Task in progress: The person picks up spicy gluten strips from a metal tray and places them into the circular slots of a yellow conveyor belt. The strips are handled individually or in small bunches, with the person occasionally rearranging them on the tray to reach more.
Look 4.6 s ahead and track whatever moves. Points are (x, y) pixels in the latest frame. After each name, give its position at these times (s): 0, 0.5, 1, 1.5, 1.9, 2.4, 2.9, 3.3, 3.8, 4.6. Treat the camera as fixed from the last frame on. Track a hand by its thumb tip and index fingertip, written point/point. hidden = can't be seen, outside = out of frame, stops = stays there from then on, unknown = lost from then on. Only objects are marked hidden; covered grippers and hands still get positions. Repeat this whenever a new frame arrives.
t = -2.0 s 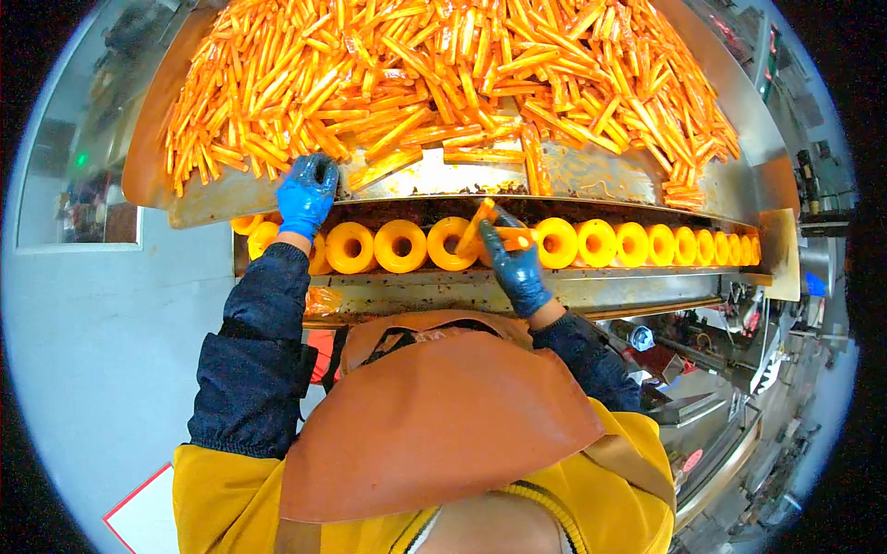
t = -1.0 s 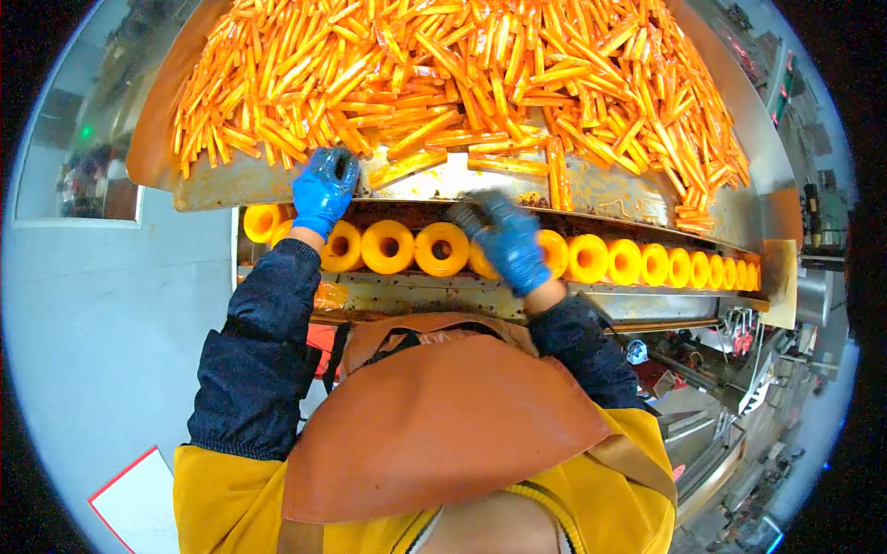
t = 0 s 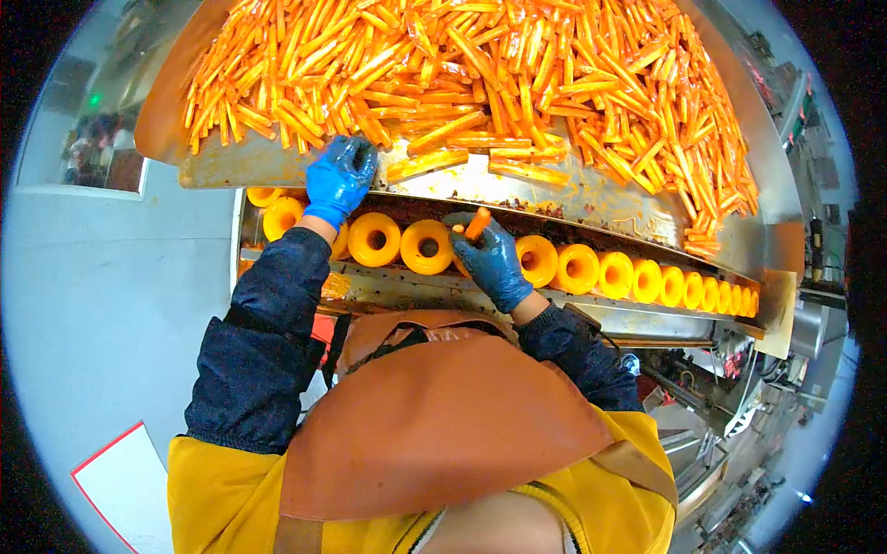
small bunch of spicy gluten strips: (528, 172) (528, 172) (542, 146) (480, 239) hidden hidden hidden hidden hidden hidden
small bunch of spicy gluten strips: (427, 165) (427, 165) (427, 165) (427, 165) (427, 165) (466, 140) (464, 224) (456, 228) (402, 241) hidden
left hand: (372, 151)/(364, 148) (371, 153)/(364, 147) (371, 152)/(364, 146) (371, 152)/(364, 145) (372, 152)/(366, 146) (371, 153)/(364, 148) (371, 152)/(364, 145) (370, 151)/(364, 144) (364, 148)/(360, 135) (413, 80)/(402, 34)
right hand: (454, 234)/(456, 221) (446, 229)/(450, 204) (532, 162)/(539, 136) (459, 237)/(455, 215) (440, 169)/(432, 155) (479, 153)/(485, 140) (454, 238)/(456, 230) (438, 231)/(439, 210) (404, 245)/(404, 211) (493, 57)/(509, 25)

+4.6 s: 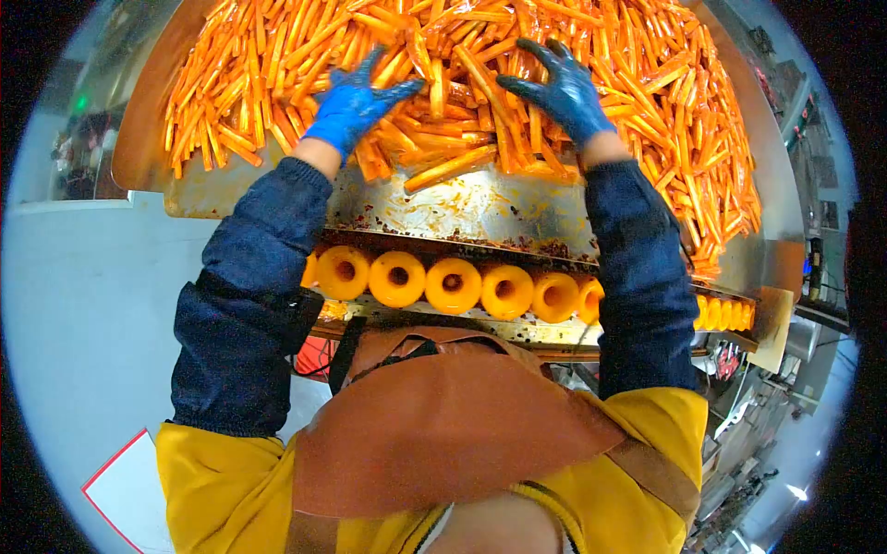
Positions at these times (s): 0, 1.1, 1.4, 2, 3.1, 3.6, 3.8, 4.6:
large pile of spicy gluten strips: (462, 86) (522, 101) (525, 109) (506, 104) stops
small bunch of spicy gluten strips: hidden hidden hidden (638, 183) (645, 308) (616, 304) (586, 305) hidden
spicy gluten strip: hidden hidden hidden hidden (657, 293) (657, 293) (657, 293) (630, 263)
left hand: (411, 101)/(397, 48) (524, 66)/(524, 26) (495, 107)/(524, 69) (389, 184)/(387, 143) (380, 179)/(370, 147) (380, 180)/(369, 148) (378, 179)/(368, 147) (384, 180)/(377, 146)
right hand: (503, 80)/(523, 41) (614, 117)/(627, 95) (634, 170)/(656, 143) (622, 180)/(626, 165) (637, 302)/(645, 295) (617, 301)/(617, 290) (582, 308)/(583, 298) (634, 268)/(644, 252)

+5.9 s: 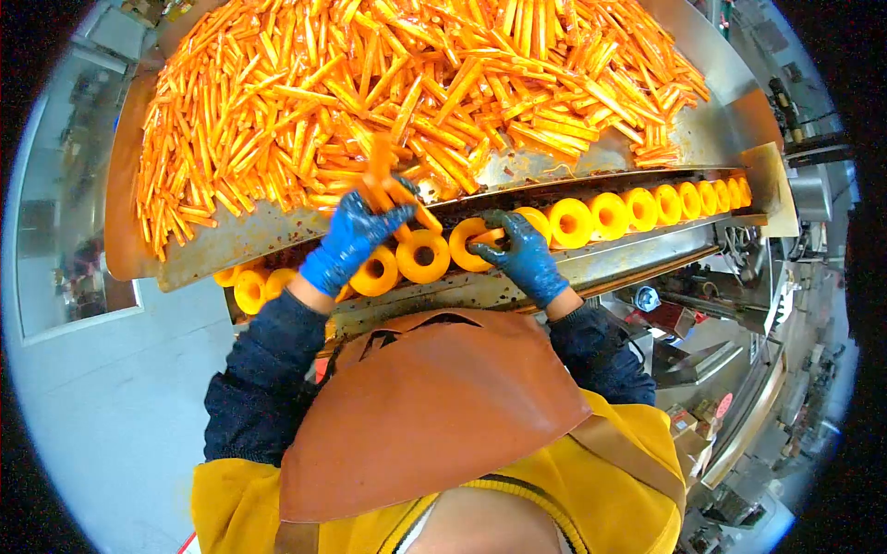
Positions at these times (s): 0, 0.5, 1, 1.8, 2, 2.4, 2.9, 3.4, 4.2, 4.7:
small bunch of spicy gluten strips: (389, 188) (382, 252) (387, 253) hidden hidden hidden hidden hidden hidden hidden
small bunch of spicy gluten strips: hidden hidden hidden (424, 125) (466, 111) (436, 228) (402, 242) (449, 229) hidden hidden
small bunch of spicy gluten strips: hidden hidden hidden hidden (370, 204) (363, 188) (304, 269) (296, 278) hidden hidden
small bunch of spicy gluten strips: hidden hidden hidden hidden (459, 188) (459, 188) (459, 188) (459, 188) (337, 238) (294, 258)
left hand: (412, 211)/(407, 190) (394, 278)/(397, 260) (381, 274)/(372, 251) (395, 232)/(397, 208) (359, 212)/(363, 186) (356, 206)/(356, 177) (314, 270)/(308, 245) (305, 276)/(302, 257) (255, 226)/(247, 216) (256, 225)/(248, 215)
right hand: (481, 242)/(490, 219) (465, 256)/(467, 236) (428, 265)/(425, 244) (436, 158)/(437, 139) (452, 127)/(470, 119) (428, 238)/(433, 228) (398, 258)/(395, 229) (427, 243)/(430, 227) (335, 267)/(333, 249) (295, 277)/(299, 265)

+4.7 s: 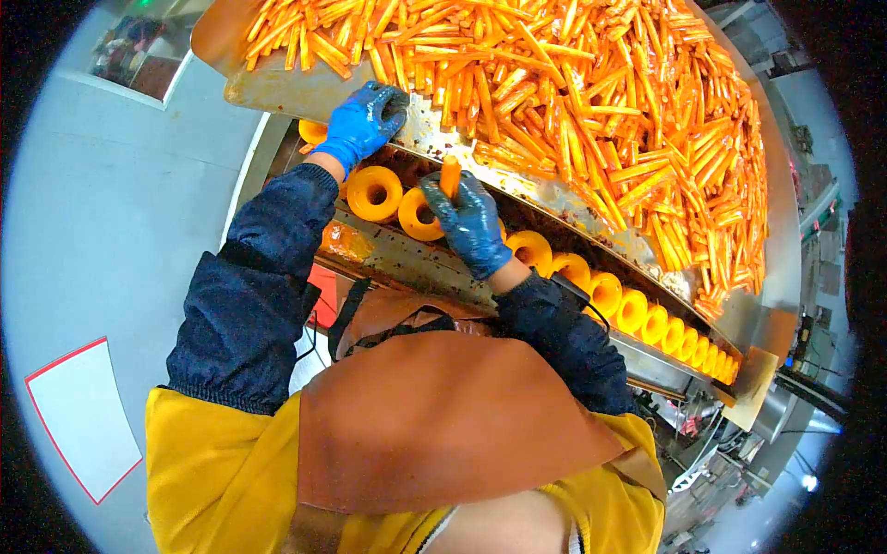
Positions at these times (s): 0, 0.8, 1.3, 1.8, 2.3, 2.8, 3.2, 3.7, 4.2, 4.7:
small bunch of spicy gluten strips: hidden (611, 179) (606, 168) (605, 235) (538, 218) (519, 223) (505, 217) (456, 197) (498, 222) hidden
right hand: (426, 193)/(432, 185) (624, 196)/(621, 171) (598, 188)/(616, 168) (595, 227)/(597, 214) (512, 220)/(521, 220) (508, 224)/(515, 206) (497, 227)/(502, 205) (433, 207)/(437, 194) (480, 228)/(496, 227) (492, 224)/(502, 199)

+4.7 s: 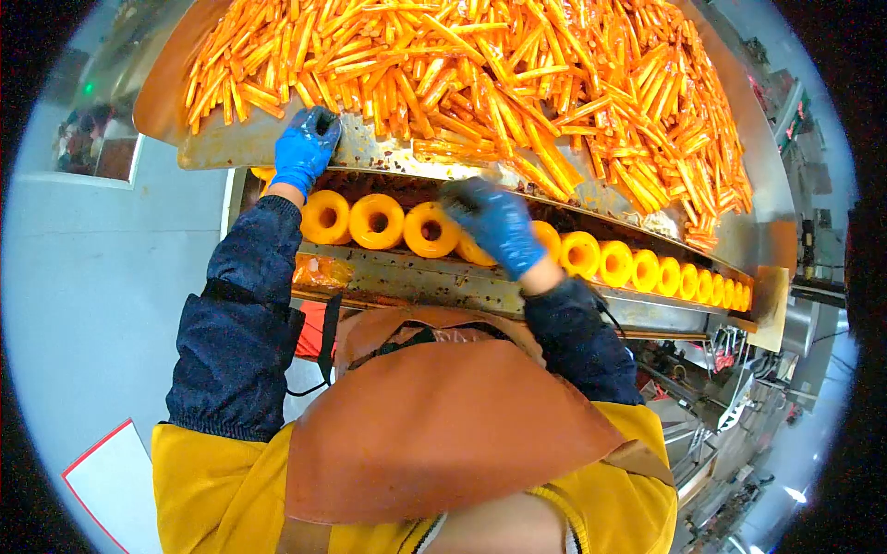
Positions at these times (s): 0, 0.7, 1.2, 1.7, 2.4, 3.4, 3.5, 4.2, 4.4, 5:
small bunch of spicy gluten strips: (552, 166) (594, 173) (484, 206) (463, 204) hidden hidden hidden hidden hidden hidden
small bunch of spicy gluten strips: hidden hidden hidden (520, 133) (502, 110) (478, 214) (482, 215) (484, 202) (412, 188) hidden
right hand: (445, 215)/(450, 188) (583, 169)/(580, 155) (458, 213)/(458, 201) (437, 199)/(435, 185) (500, 120)/(510, 94) (464, 220)/(459, 211) (472, 214)/(469, 205) (454, 209)/(454, 202) (395, 204)/(392, 193) (376, 231)/(380, 212)

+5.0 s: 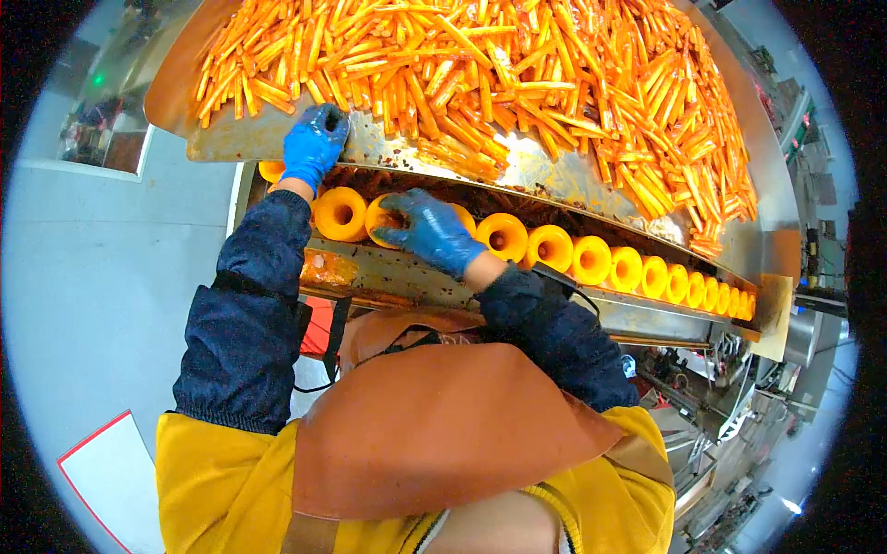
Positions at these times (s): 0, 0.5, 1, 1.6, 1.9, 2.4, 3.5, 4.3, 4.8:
small bunch of spicy gluten strips: (462, 155) (477, 143) (468, 180) (429, 205) (423, 212) (513, 230) hidden hidden hidden
small bunch of spicy gluten strips: hidden hidden hidden hidden hidden hidden (568, 261) (538, 233) hidden
left hand: (345, 118)/(335, 116) (345, 116)/(335, 116) (345, 117)/(335, 116) (345, 117)/(335, 116) (345, 118)/(334, 117) (344, 118)/(335, 115) (342, 119)/(333, 117) (343, 118)/(333, 117) (456, 133)/(477, 88)
right hand: (383, 228)/(387, 209) (505, 146)/(505, 136) (445, 195)/(448, 173) (432, 229)/(439, 204) (432, 235)/(432, 204) (510, 249)/(518, 226) (558, 261)/(555, 251) (519, 229)/(523, 215) (633, 185)/(650, 160)

